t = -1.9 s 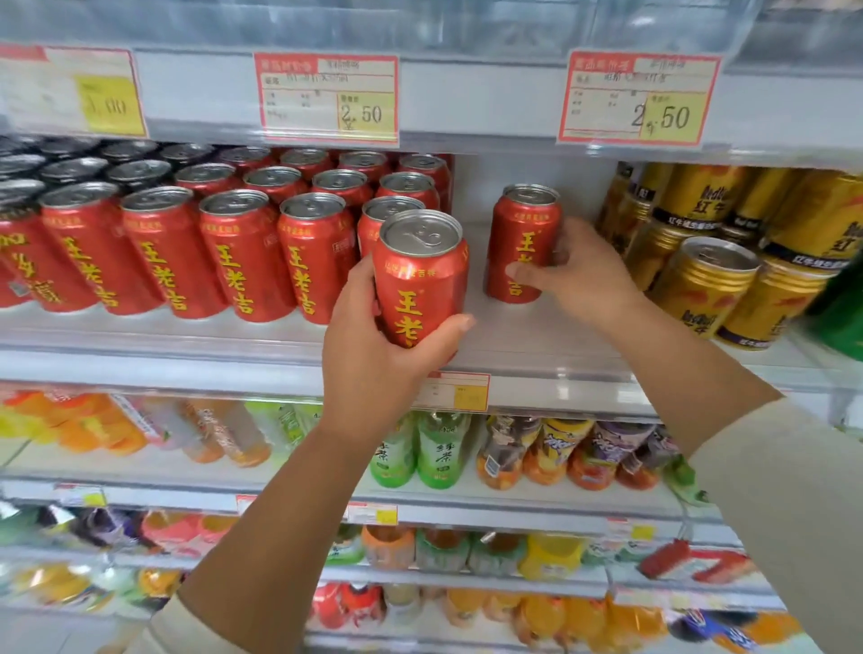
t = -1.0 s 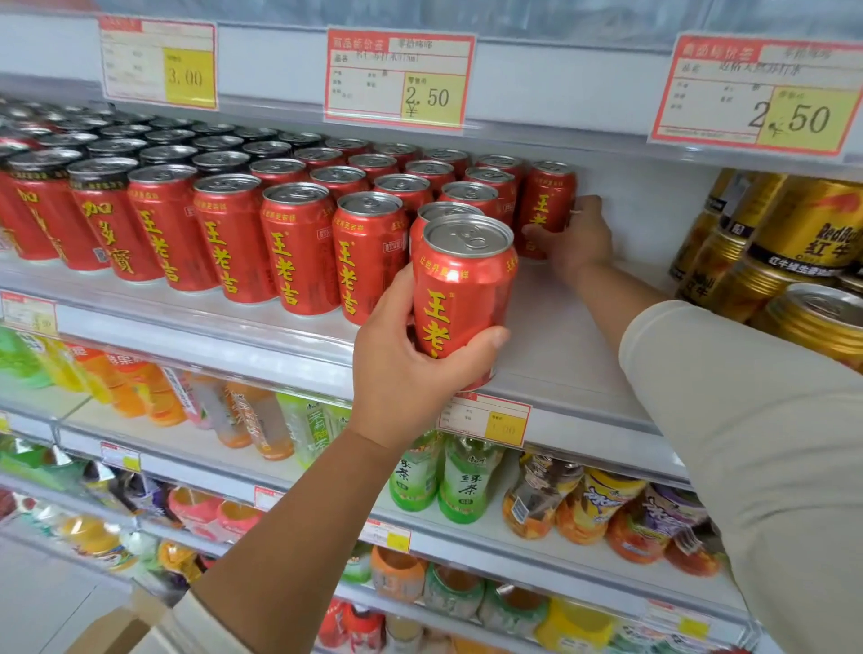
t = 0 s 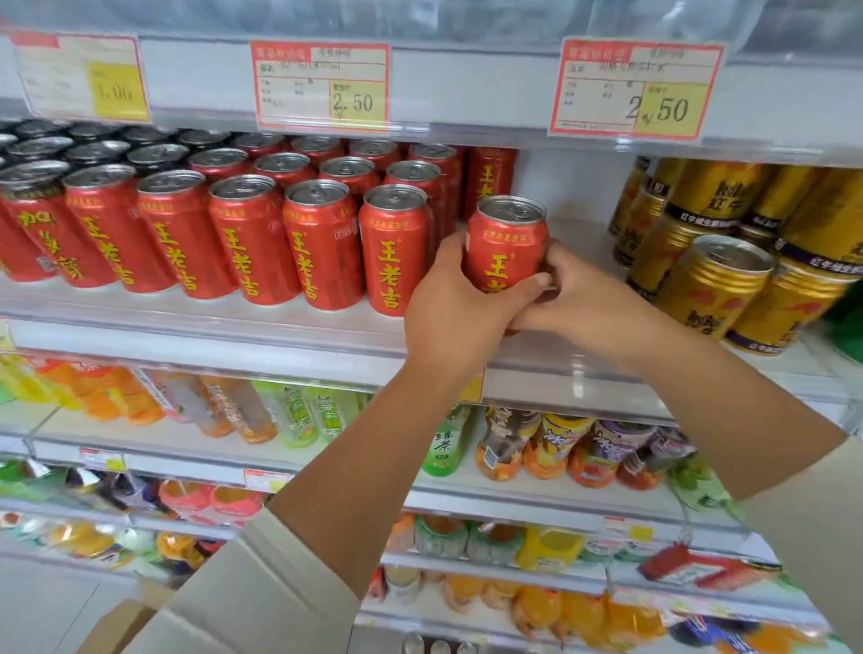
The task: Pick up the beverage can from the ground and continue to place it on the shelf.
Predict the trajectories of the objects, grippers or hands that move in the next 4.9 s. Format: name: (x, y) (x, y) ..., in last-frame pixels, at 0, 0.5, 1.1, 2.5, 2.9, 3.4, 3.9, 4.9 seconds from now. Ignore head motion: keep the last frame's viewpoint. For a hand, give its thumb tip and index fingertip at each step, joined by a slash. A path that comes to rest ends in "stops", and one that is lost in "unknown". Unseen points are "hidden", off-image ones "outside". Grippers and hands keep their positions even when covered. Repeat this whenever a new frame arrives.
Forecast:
red Wanglaoji herbal tea can: (506, 256) (485, 208) (476, 186) stops
red Wanglaoji herbal tea can: hidden hidden outside outside outside outside (727, 565) (515, 248)
red Wanglaoji herbal tea can: hidden hidden outside outside outside outside (613, 460) (372, 267)
left hand: (550, 274)/(492, 232) (433, 361)/(413, 317) (428, 362)/(414, 330) outside outside outside (639, 542)/(658, 395) (405, 271)/(349, 183)
right hand: (493, 323)/(499, 253) (480, 249)/(513, 206) (486, 225)/(532, 188) outside outside outside (691, 580)/(744, 524) (488, 274)/(521, 226)

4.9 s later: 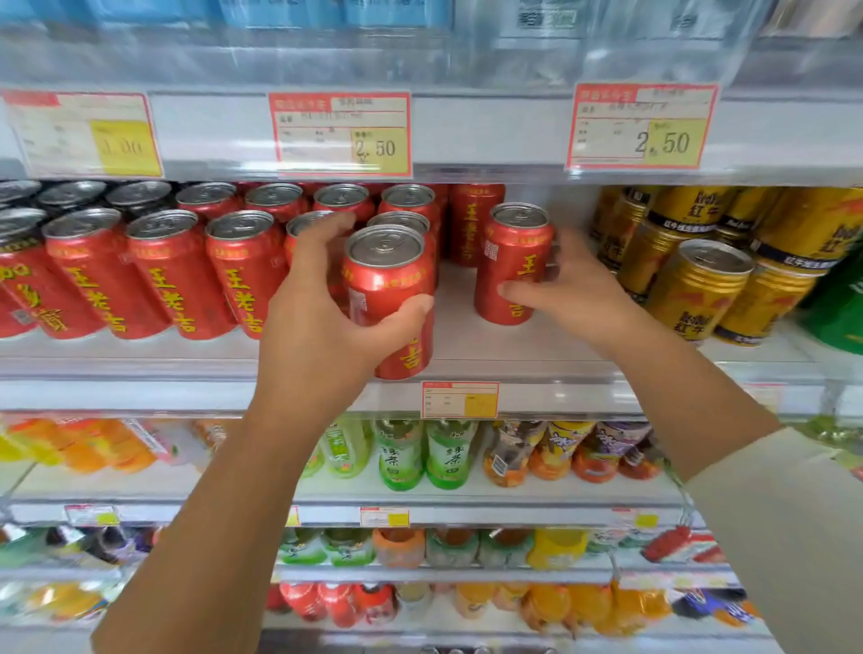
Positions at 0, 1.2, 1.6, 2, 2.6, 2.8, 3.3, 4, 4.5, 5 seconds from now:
red Wanglaoji herbal tea can: (512, 263) (475, 205) stops
red Wanglaoji herbal tea can: (390, 299) (498, 273) (472, 275) (477, 269) stops
red Wanglaoji herbal tea can: outside outside outside outside outside outside outside outside (764, 594) (662, 350)
red Wanglaoji herbal tea can: outside outside outside outside outside outside outside outside (635, 539) (435, 345)
left hand: (427, 302)/(359, 218) (474, 300)/(441, 236) (417, 389)/(403, 357) (425, 399)/(425, 375) outside outside outside outside/(579, 649) (674, 604)/(629, 497) (470, 385)/(430, 273)
right hand: (491, 291)/(517, 241) (468, 319)/(508, 253) (443, 312)/(486, 255) (541, 314)/(592, 275) outside outside outside outside (712, 598)/(776, 547) (616, 360)/(691, 274)

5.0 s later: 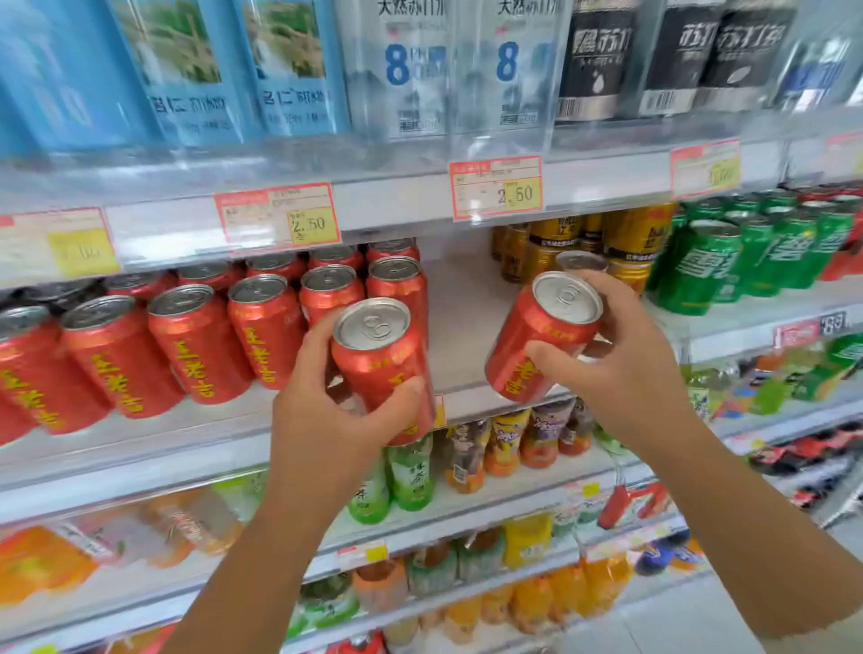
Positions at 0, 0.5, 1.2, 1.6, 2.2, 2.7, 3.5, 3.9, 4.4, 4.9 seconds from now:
red Wanglaoji herbal tea can: (543, 336) (473, 278) (437, 243) (432, 235) (463, 243) (463, 243) (463, 243) (463, 243) hidden hidden
red Wanglaoji herbal tea can: (383, 368) (383, 349) (379, 333) (381, 333) (458, 326) (483, 290) (439, 248) (442, 240) stops
left hand: (417, 393)/(368, 312) (416, 354)/(362, 297) (408, 341)/(356, 290) (410, 341)/(364, 291) (489, 340)/(434, 280) (484, 343)/(444, 291) (414, 394)/(394, 379) (404, 392)/(392, 371) (548, 632)/(549, 600) outside
right hand: (521, 351)/(555, 279) (454, 270)/(471, 233) (428, 262)/(446, 235) (424, 254)/(441, 223) (500, 354)/(457, 300) (472, 323)/(486, 273) (424, 271)/(446, 239) (452, 275)/(467, 241) (656, 586)/(658, 567) outside

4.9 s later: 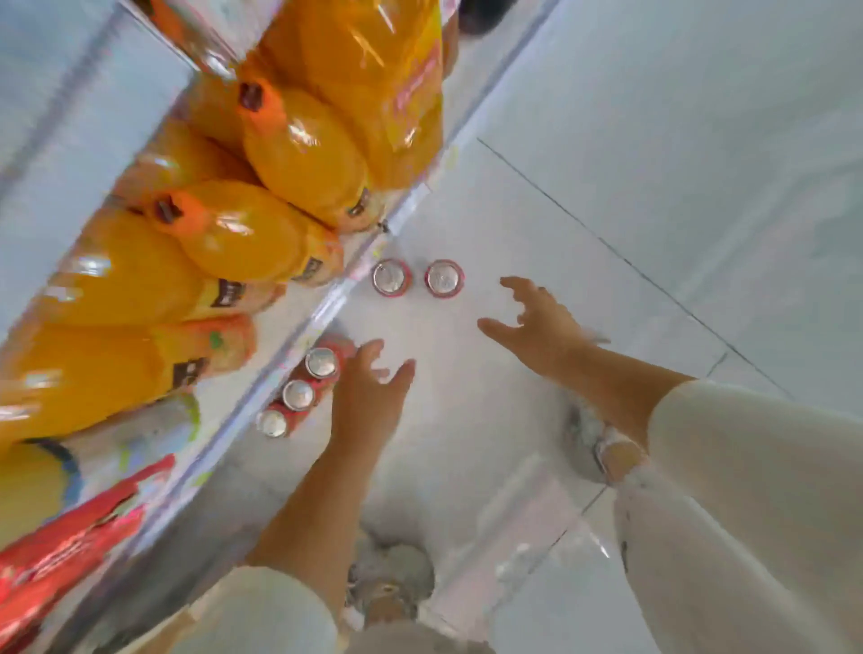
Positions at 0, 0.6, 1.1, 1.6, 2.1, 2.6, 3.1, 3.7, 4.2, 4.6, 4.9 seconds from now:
red Wanglaoji herbal tea can: (444, 279) (444, 279) (552, 285) hidden hidden hidden hidden hidden hidden hidden hidden
red Wanglaoji herbal tea can: (391, 278) (394, 276) (390, 331) hidden hidden hidden hidden hidden hidden hidden hidden
left hand: (413, 361)/(384, 344) (424, 279)/(380, 265) (487, 364)/(386, 304) unknown
right hand: (479, 319)/(501, 279) (438, 303)/(444, 264) (499, 345)/(534, 246) unknown

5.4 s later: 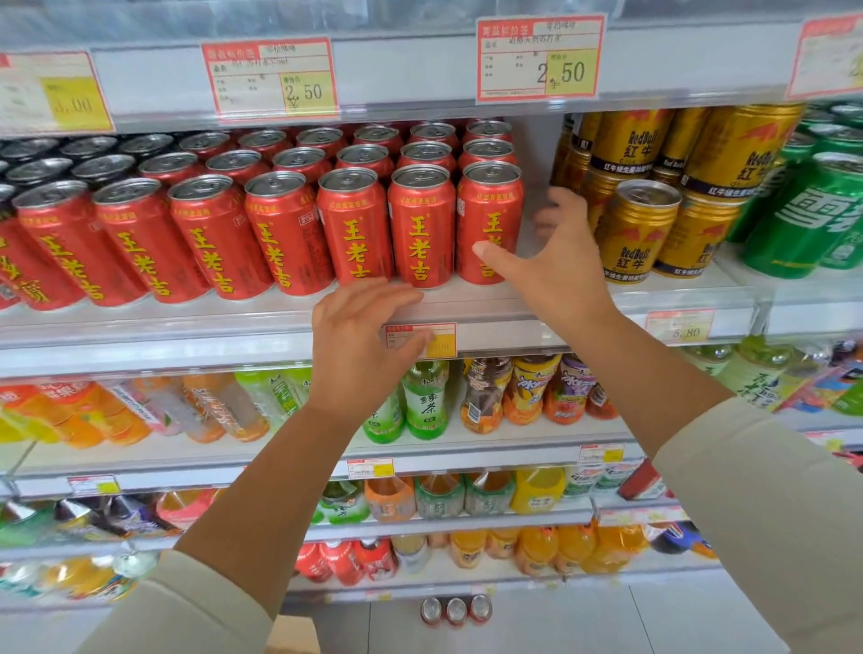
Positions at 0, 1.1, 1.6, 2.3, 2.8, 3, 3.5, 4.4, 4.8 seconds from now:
red Wanglaoji herbal tea can: (480, 608) (480, 608) (482, 608) (539, 638) (642, 539) (678, 473) (639, 227) (563, 221) (561, 215)
red Wanglaoji herbal tea can: (456, 611) (456, 611) (459, 611) (501, 625) (576, 503) (590, 442) (459, 282) (439, 259) (443, 260)
left hand: (428, 328)/(414, 295) outside/(440, 627) (466, 626)/(446, 594) outside/(498, 616) (586, 538)/(580, 475) (606, 478)/(588, 392) (482, 295)/(452, 220) (460, 256)/(423, 187) (467, 255)/(427, 187)
right hand: (477, 246)/(549, 195) outside/(518, 638) (472, 625)/(488, 593) outside/(537, 631) (603, 558)/(628, 516) (634, 484)/(654, 429) (589, 254)/(638, 184) (540, 256)/(615, 191) (539, 250)/(590, 202)

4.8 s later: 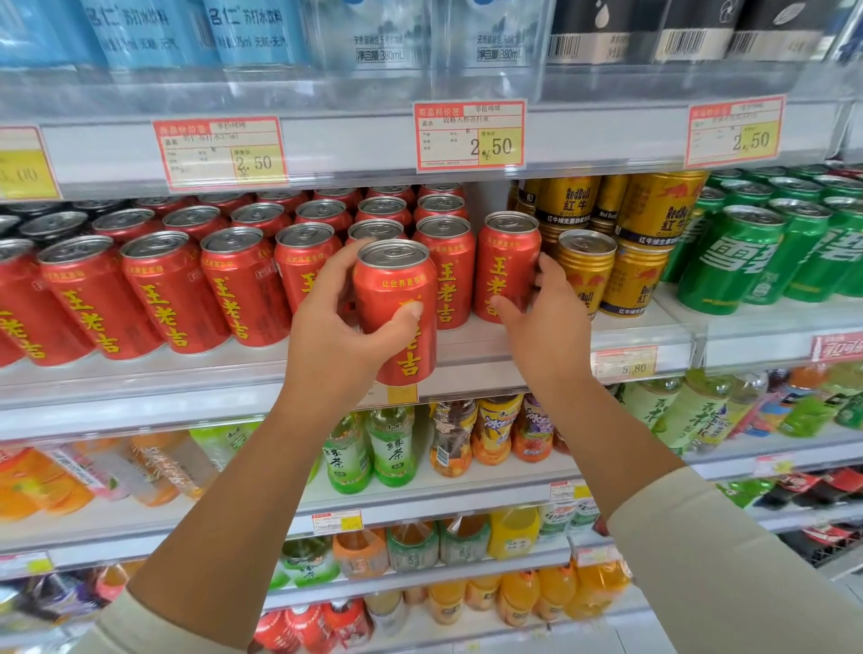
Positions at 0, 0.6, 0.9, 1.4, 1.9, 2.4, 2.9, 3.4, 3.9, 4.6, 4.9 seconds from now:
red Wanglaoji herbal tea can: (506, 266) (497, 249) (492, 236) (494, 224) (491, 223) (482, 202) stops
red Wanglaoji herbal tea can: (396, 310) (390, 313) (390, 315) (389, 315) (387, 313) (403, 310) (511, 276) (505, 261) (502, 252) (502, 240) (500, 237)
left hand: (419, 306)/(380, 242) (411, 312)/(375, 247) (413, 317)/(378, 251) (411, 313)/(378, 249) (409, 313)/(377, 249) (430, 312)/(389, 248) (523, 294)/(477, 221) (425, 360)/(411, 346) stops
right hand: (493, 295)/(537, 250) (497, 278)/(525, 248) (496, 264)/(516, 236) (499, 247)/(514, 223) (491, 253)/(517, 216) (489, 262)/(503, 247) (487, 306)/(531, 244) (471, 285)/(527, 243) (487, 291)/(529, 218) (490, 278)/(527, 208) (488, 276)/(532, 207)

